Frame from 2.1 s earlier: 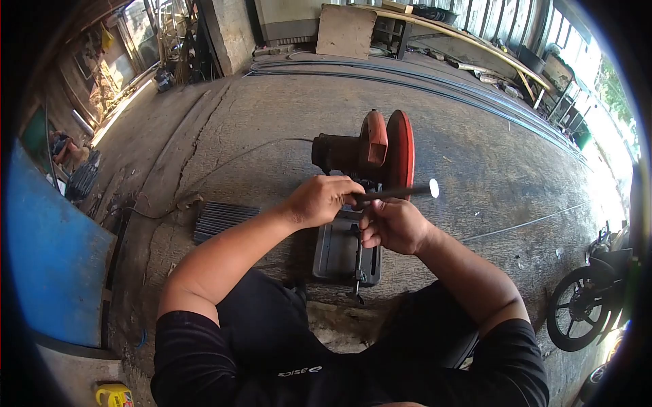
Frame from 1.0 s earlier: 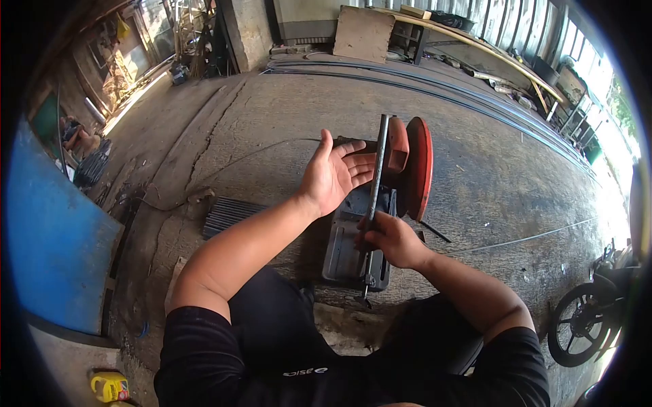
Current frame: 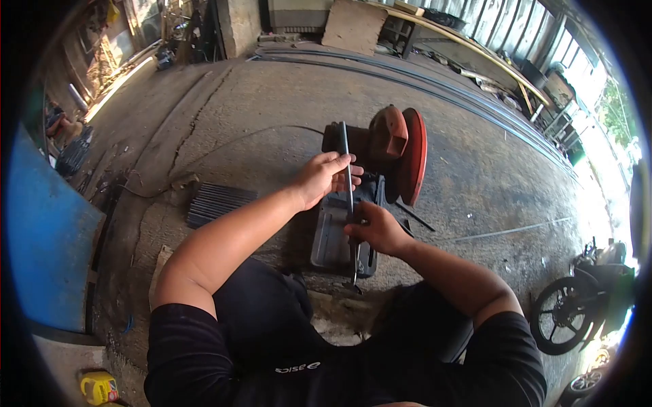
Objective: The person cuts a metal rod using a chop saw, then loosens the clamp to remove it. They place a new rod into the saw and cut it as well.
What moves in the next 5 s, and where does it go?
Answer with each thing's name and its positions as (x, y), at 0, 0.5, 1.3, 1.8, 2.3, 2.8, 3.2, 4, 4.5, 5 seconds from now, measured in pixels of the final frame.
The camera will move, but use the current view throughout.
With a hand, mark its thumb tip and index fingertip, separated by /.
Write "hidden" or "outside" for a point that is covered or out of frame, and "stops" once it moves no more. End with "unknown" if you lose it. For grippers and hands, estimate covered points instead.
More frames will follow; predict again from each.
short metal rod: (350, 201) (407, 215) (452, 228) (438, 234) (417, 235) (411, 259) (404, 253) (398, 253) stops
red chop saw: (387, 151) (387, 151) (387, 151) (394, 152) (384, 151) (383, 181) (382, 166) stops
left hand: (346, 153)/(354, 161) (432, 186)/(424, 184) (473, 192)/(463, 193) (415, 117)/(408, 110) (416, 116)/(403, 118) (404, 177)/(390, 153) (406, 139)/(395, 127) (405, 137)/(399, 131) stops
right hand: (349, 229)/(350, 220) (403, 226)/(385, 227) (462, 214)/(448, 214) (442, 218)/(432, 225) (417, 224)/(413, 230) (410, 245)/(405, 252) (404, 241)/(401, 247) (395, 240)/(394, 244) (390, 237)/(387, 244) (393, 238)/(394, 243)

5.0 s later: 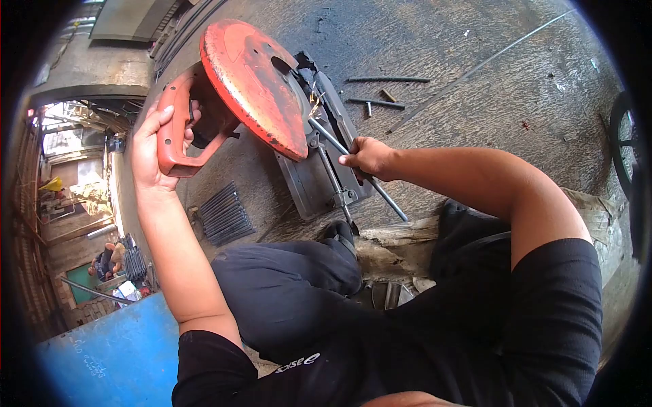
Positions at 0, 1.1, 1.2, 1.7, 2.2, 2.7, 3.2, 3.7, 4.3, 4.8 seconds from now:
short metal rod: (359, 167) (358, 168) (359, 166) (364, 158) (361, 162) (366, 155) (363, 160) (359, 165) (364, 154) (357, 163)
right hand: (340, 158)/(349, 160) (339, 156)/(349, 159) (340, 157)/(350, 158) (349, 140)/(347, 154) (341, 150)/(345, 156) (342, 150)/(352, 148) (340, 153)/(350, 150) (341, 152)/(346, 158) (342, 146)/(352, 143) (340, 149)/(341, 158)

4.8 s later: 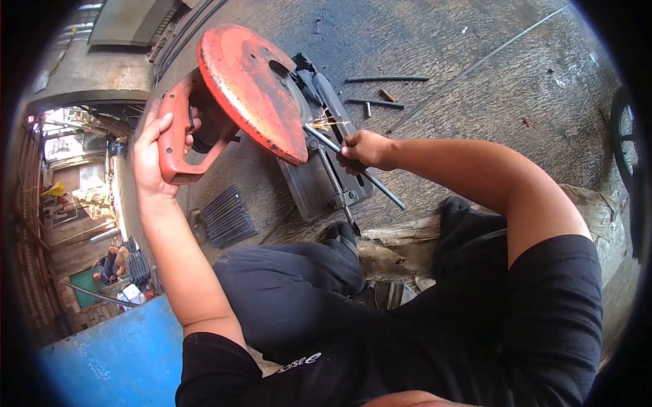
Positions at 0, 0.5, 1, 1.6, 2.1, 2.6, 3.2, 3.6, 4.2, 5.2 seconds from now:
short metal rod: (357, 164) (366, 152) (358, 159) (364, 153) (358, 161) (356, 162) (358, 160) (357, 159) (364, 153) (246, 193)
left hand: (167, 115)/(173, 95) (167, 115)/(175, 96) (167, 115)/(176, 94) (167, 117)/(175, 96) (167, 116)/(177, 95) (167, 116)/(175, 95) (168, 116)/(176, 95) (168, 116)/(176, 95) (167, 116)/(174, 95) (126, 199)/(129, 164)
right hand: (339, 150)/(341, 160) (344, 145)/(352, 140) (342, 142)/(340, 155) (341, 149)/(351, 143) (341, 145)/(340, 154) (340, 146)/(340, 157) (334, 152)/(342, 151) (332, 157)/(346, 149) (339, 143)/(349, 149) (213, 160)/(223, 179)

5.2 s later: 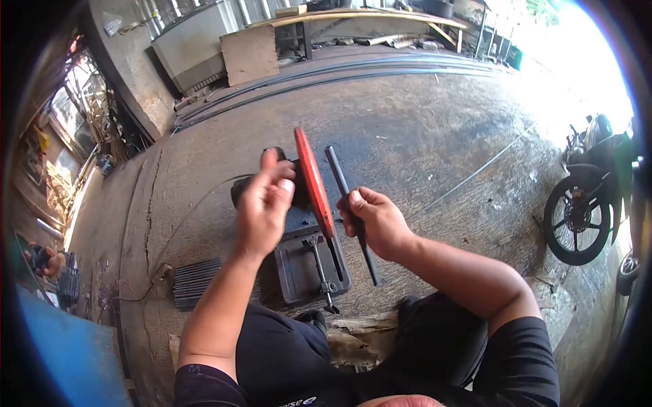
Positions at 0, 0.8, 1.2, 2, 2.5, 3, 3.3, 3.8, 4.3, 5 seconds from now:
short metal rod: (354, 214) (279, 260) (284, 255) (312, 248) (365, 170) (378, 196) (370, 202) (371, 202) (366, 207) (366, 207)
left hand: (285, 182)/(292, 168) (270, 236)/(269, 238) (280, 231)/(275, 234) (318, 231)/(301, 228) (306, 198)/(298, 198) (262, 162)/(259, 167) (270, 161)/(277, 171) (274, 165)/(272, 161) (273, 165)/(276, 164) (273, 164)/(278, 166)
right hand: (349, 193)/(341, 205) (285, 281)/(284, 273) (292, 273)/(286, 274) (318, 233)/(305, 253) (352, 157)/(359, 179) (354, 204)/(365, 207) (350, 207)/(358, 211) (349, 207)/(356, 211) (343, 210)/(353, 215) (343, 211)/(353, 215)

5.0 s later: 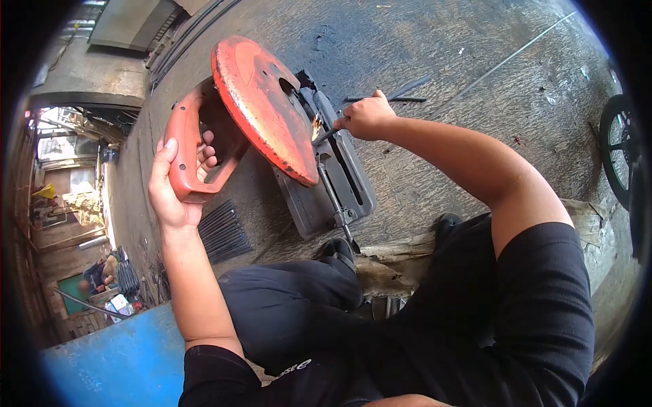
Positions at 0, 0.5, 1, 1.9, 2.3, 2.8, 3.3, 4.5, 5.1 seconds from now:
left hand: (167, 141)/(192, 124) (168, 142)/(191, 123) (168, 141)/(189, 123) (168, 140)/(186, 122) (165, 141)/(193, 126) (165, 140)/(193, 125) (169, 141)/(188, 121) (169, 140)/(170, 123) (168, 141)/(171, 123)

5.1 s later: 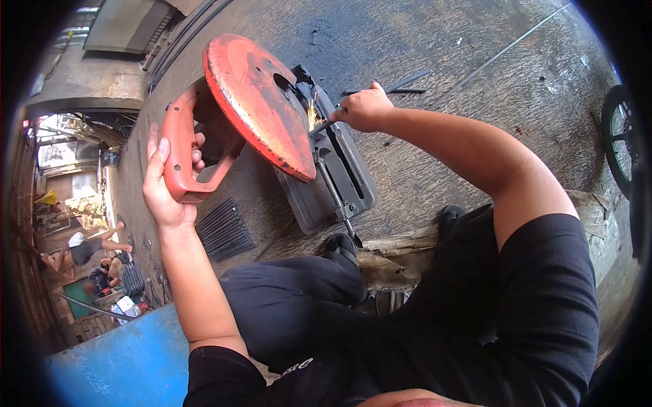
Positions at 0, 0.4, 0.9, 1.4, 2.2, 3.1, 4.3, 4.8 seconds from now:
left hand: (162, 141)/(166, 123) (161, 141)/(166, 123) (162, 141)/(166, 123) (162, 140)/(167, 123) (161, 141)/(170, 121) (161, 141)/(179, 119) unknown

